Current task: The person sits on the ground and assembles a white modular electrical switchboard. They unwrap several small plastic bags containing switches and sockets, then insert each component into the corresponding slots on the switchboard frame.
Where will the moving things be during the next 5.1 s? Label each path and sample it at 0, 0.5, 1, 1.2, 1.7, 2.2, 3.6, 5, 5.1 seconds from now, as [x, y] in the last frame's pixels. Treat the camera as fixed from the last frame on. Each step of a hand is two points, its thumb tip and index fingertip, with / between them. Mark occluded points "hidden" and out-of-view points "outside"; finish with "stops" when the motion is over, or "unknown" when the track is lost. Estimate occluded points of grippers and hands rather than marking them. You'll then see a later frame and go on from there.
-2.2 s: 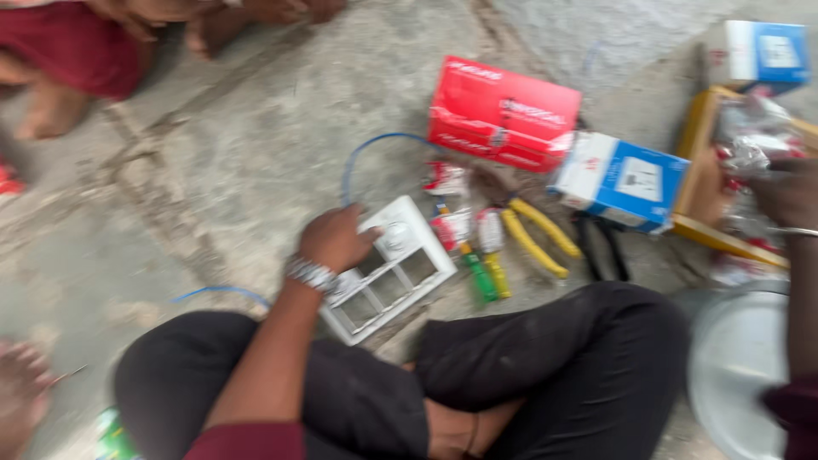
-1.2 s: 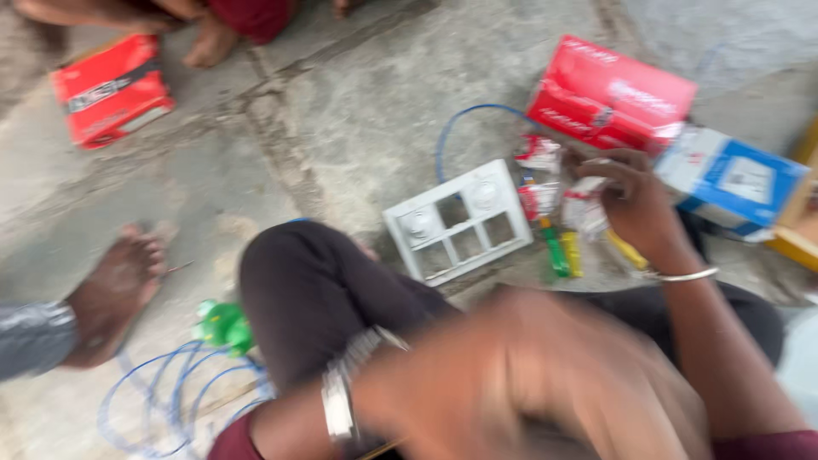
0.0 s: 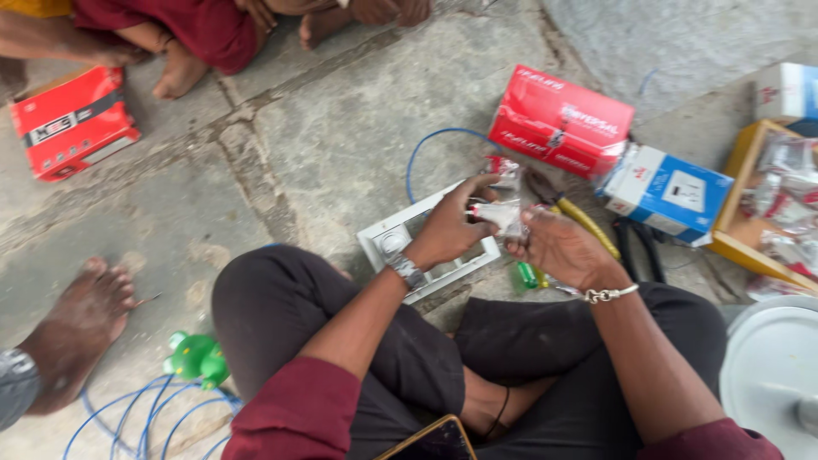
white switch module: [498, 216] [489, 211] [492, 210] [500, 215] [471, 230] [475, 224] [507, 209] [511, 214] [517, 219]
clear and red plastic wrapper: [501, 217] [494, 211] [503, 208] [503, 214] [481, 225] [480, 222] [305, 172] stops
left hand: [494, 231]/[500, 183] [492, 218]/[485, 201] [497, 222]/[492, 198] [494, 208]/[494, 200] [477, 200]/[493, 215] [481, 195]/[497, 203] [506, 230]/[505, 192] [492, 196]/[509, 223] [497, 202]/[517, 216]
right hand: [528, 213]/[514, 214] [518, 224]/[520, 221] [512, 218]/[530, 194] [512, 216]/[522, 207] [501, 251]/[479, 244] [519, 246]/[498, 237] [525, 219]/[512, 198] [514, 226]/[517, 203] [516, 233]/[523, 203]

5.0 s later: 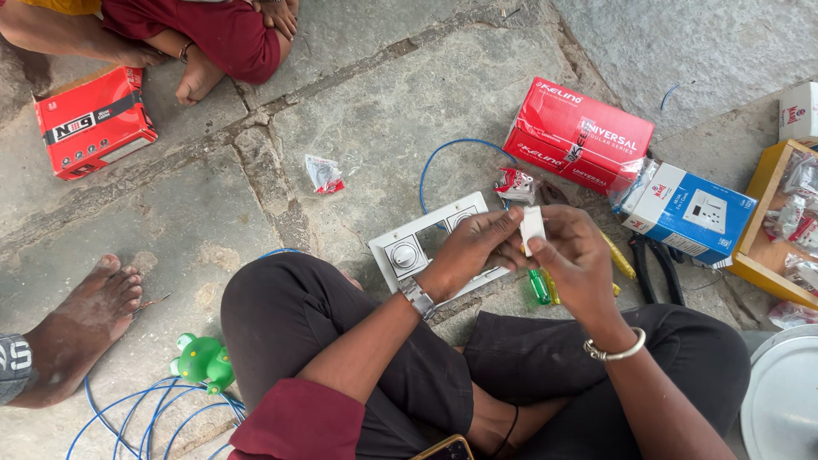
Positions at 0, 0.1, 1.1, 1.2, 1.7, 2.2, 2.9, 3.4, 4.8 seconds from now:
white modular switchboard frame: [438, 250] [438, 250] [438, 250] [438, 250] [452, 262] [487, 296] [479, 308] [479, 311] [453, 264]
white switch module: [532, 229] [538, 234] [538, 244] [542, 245] [522, 251] [486, 281] [474, 289] [479, 296] [446, 253]
left hand: [514, 210]/[529, 237] [518, 216]/[537, 231] [514, 225]/[538, 231] [524, 243]/[534, 234] [433, 243]/[405, 245] [471, 253]/[448, 252] [473, 256]/[456, 256] [475, 264]/[447, 273] [444, 258]/[415, 243]
right hand: [535, 242]/[538, 217] [537, 249]/[545, 218] [558, 253]/[550, 222] [546, 256]/[545, 221] [527, 252]/[526, 231] [482, 285]/[492, 261] [470, 280]/[479, 267] [473, 288]/[486, 274] [557, 239]/[563, 237]

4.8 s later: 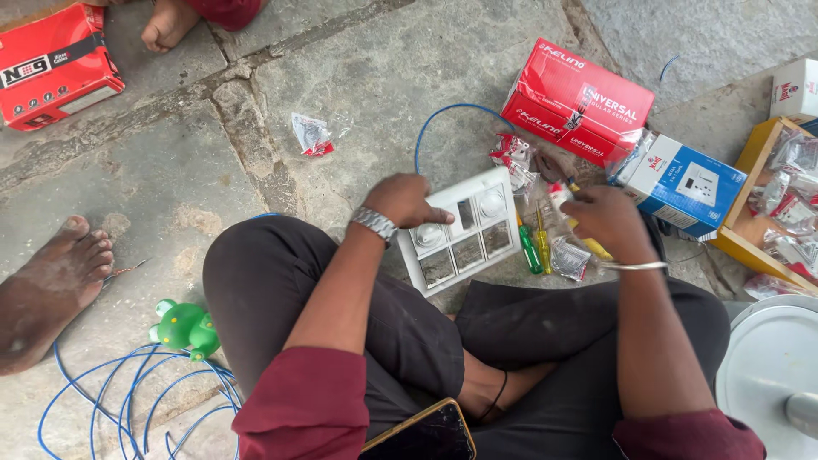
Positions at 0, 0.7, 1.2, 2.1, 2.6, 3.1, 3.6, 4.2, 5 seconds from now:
white switch module: [561, 199] [506, 177] [517, 181] [509, 173] [513, 180] [516, 178] [510, 186] [559, 177] [544, 204]
clear and red plastic wrapper: [560, 197] [507, 175] [518, 180] [515, 173] [518, 180] [521, 177] [510, 183] [389, 126] [339, 136]
left hand: [449, 225]/[418, 209] [511, 188]/[499, 177] [513, 195]/[514, 170] [508, 193]/[503, 165] [503, 176]/[502, 170] [499, 168]/[497, 170] [493, 168]/[484, 157] [465, 185]/[427, 145] [475, 201]/[461, 188]
right hand: [564, 209]/[568, 207] [538, 199]/[528, 190] [542, 195]/[534, 194] [554, 179]/[542, 167] [550, 179]/[569, 175] [540, 193]/[526, 180] [536, 191]/[515, 196] [590, 171]/[562, 165] [563, 193]/[551, 186]

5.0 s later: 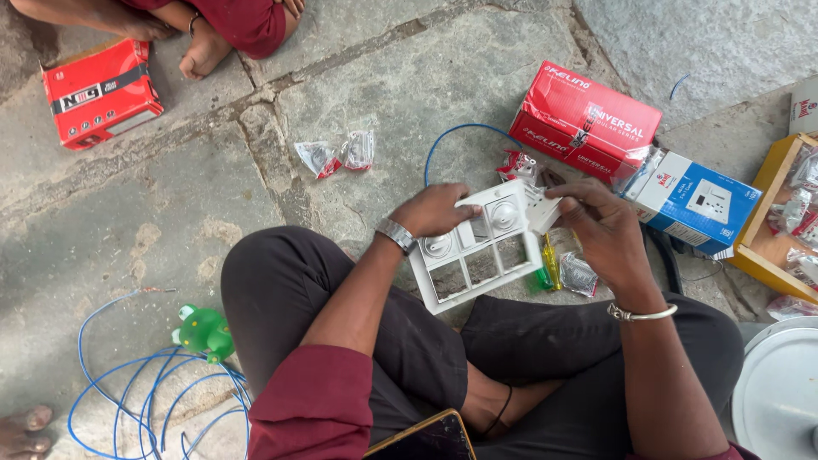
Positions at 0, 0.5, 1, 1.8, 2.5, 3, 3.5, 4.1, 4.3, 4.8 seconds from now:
white modular switchboard frame: [474, 247] [482, 271] [477, 269] [480, 271] [481, 276] [481, 279] [487, 276] [514, 228] [517, 220] [484, 171]
white switch module: [465, 231] [474, 252] [472, 251] [475, 254] [478, 259] [477, 266] [482, 261] [517, 208] [515, 199] [470, 153]
white switch module: [542, 211] [490, 247] [487, 249] [491, 252] [495, 261] [494, 267] [499, 262] [535, 214] [532, 206] [490, 150]
left hand: [479, 210]/[467, 199] [489, 219]/[495, 220] [490, 218]/[491, 222] [492, 222]/[488, 230] [492, 223]/[486, 230] [493, 227]/[486, 234] [494, 247]/[493, 230] [478, 151]/[473, 183] [473, 153]/[472, 184] [410, 122]/[426, 147]
right hand: [560, 200]/[548, 194] [490, 236]/[487, 222] [488, 242]/[487, 231] [494, 241]/[490, 234] [492, 251]/[503, 242] [492, 251]/[504, 226] [504, 243]/[519, 227] [554, 197]/[555, 193] [569, 179]/[565, 173] [526, 205]/[522, 192]

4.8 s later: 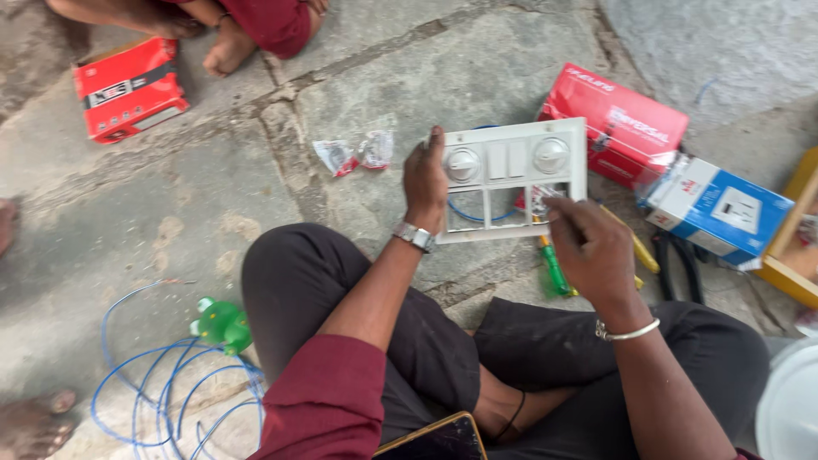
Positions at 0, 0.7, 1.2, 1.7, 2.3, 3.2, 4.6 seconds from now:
white modular switchboard frame: [510, 180] [532, 197] [510, 163] [494, 150] [498, 155] [494, 185] [537, 215]
white switch module: [496, 161] [522, 177] [495, 146] [475, 135] [481, 137] [494, 164] [536, 194]
white switch module: [516, 158] [543, 178] [516, 142] [495, 129] [501, 131] [512, 164] [554, 197]
left hand: [436, 128]/[451, 153] [461, 134]/[475, 161] [426, 117]/[445, 147] [400, 113]/[427, 128] [409, 115]/[430, 126] [443, 123]/[446, 156] [537, 209]/[486, 155]
right hand: [553, 216]/[550, 203] [515, 236]/[522, 194] [557, 220]/[561, 184] [552, 219]/[551, 187] [522, 235]/[516, 198] [538, 226]/[545, 220] [562, 193]/[593, 201]

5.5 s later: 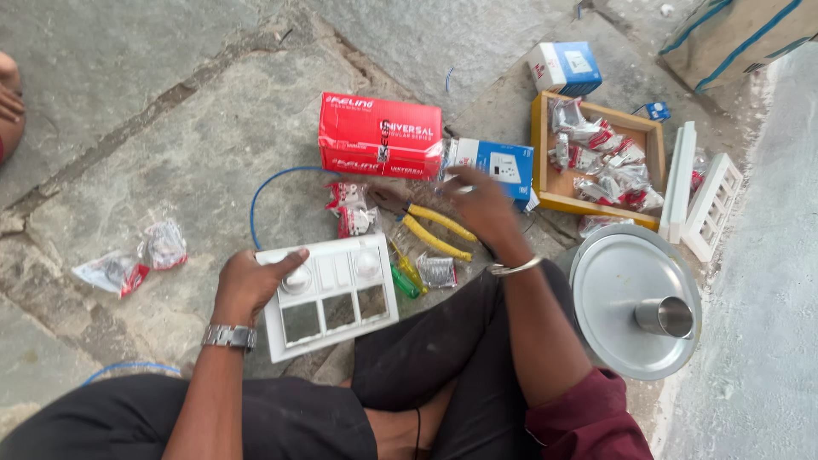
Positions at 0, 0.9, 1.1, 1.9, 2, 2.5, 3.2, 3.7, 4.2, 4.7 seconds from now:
white socket in plastic bag: hidden [620, 141] [610, 144] [351, 223] [353, 222] [362, 222] [376, 245] [375, 245] [374, 232] [351, 226]
left hand: [307, 256]/[291, 268] [316, 254]/[283, 245] [315, 250]/[274, 233] [349, 231]/[344, 215] [347, 232]/[345, 218] [347, 236]/[345, 221] [365, 255]/[367, 241] [360, 259]/[367, 225] [356, 241]/[356, 224] [336, 230]/[332, 210]
right hand: [447, 190]/[447, 176] [592, 172]/[604, 154] [593, 165]/[611, 156] [365, 228]/[353, 204] [369, 226]/[362, 201] [383, 219]/[382, 216] [384, 224]/[378, 230] [388, 222]/[379, 224] [389, 222]/[384, 216] [358, 260]/[362, 249]

